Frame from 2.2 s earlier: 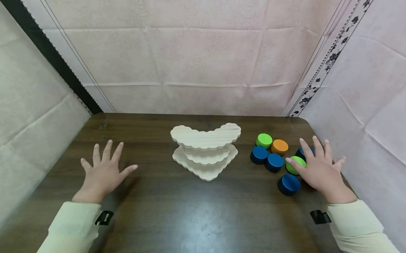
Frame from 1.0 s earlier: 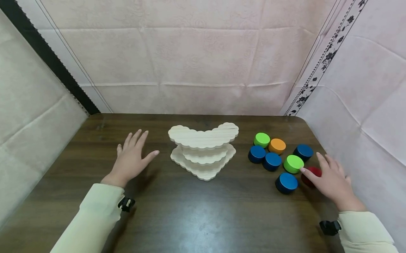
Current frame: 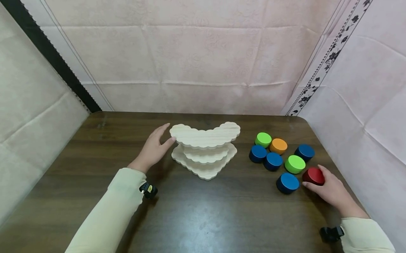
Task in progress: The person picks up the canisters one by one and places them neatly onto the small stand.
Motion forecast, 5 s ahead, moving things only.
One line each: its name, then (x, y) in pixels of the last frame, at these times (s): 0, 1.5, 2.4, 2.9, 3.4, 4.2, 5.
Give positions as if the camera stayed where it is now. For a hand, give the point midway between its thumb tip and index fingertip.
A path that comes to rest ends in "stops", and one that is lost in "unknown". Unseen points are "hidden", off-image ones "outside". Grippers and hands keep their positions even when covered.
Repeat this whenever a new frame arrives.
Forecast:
red round canister: (313, 177) (317, 174) (301, 154) (275, 142) (247, 131) (202, 126) (181, 124)
right hand: (311, 174) (315, 175) (299, 154) (273, 142) (245, 131) (198, 128) (178, 125)

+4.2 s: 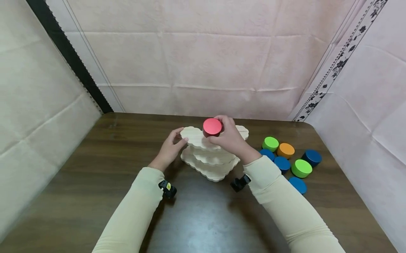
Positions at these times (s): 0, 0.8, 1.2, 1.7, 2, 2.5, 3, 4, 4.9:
red round canister: (213, 128) (192, 126) (189, 127) stops
right hand: (209, 130) (189, 127) (187, 128) (187, 127) (190, 126) (210, 132) (240, 149) (283, 173) (290, 181)

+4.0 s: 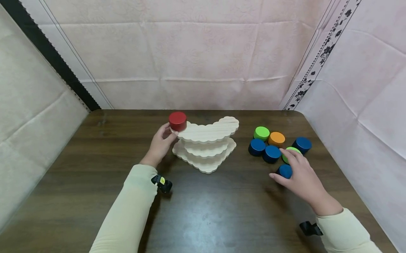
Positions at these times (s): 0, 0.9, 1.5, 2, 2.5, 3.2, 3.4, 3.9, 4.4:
blue round canister: (284, 171) (284, 171) (287, 174) (287, 173) (280, 170) (267, 156) (262, 147) (248, 135) (230, 128)
right hand: (274, 162) (280, 170) (285, 173) (284, 173) (277, 170) (264, 156) (260, 148) (247, 135) (229, 129)

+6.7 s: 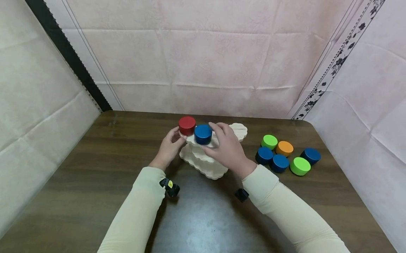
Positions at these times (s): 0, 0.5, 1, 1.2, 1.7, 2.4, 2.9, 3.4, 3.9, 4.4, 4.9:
right hand: (205, 137) (222, 148) (239, 152) (247, 154) (267, 158) (289, 160) (294, 161) stops

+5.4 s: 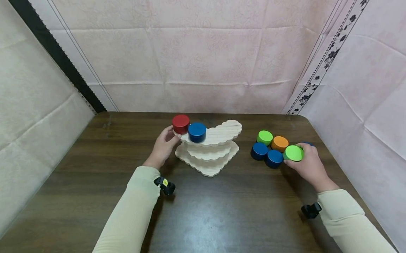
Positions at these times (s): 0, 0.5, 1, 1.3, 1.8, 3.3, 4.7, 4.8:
green round canister: (293, 154) (279, 152) (258, 148) (247, 145) (237, 136) (218, 130) stops
right hand: (290, 154) (276, 151) (255, 147) (243, 144) (234, 136) (214, 129) (256, 148) (260, 149)

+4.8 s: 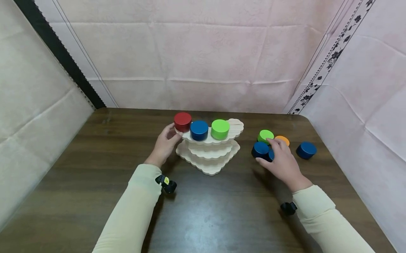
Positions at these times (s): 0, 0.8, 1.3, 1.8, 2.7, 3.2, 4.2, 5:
blue round canister: (271, 155) (271, 155) (271, 155) (276, 157) (278, 158) (280, 152) (258, 138) (246, 127)
right hand: (261, 149) (271, 155) (273, 155) (273, 156) (276, 157) (277, 152) (254, 138) (242, 127)

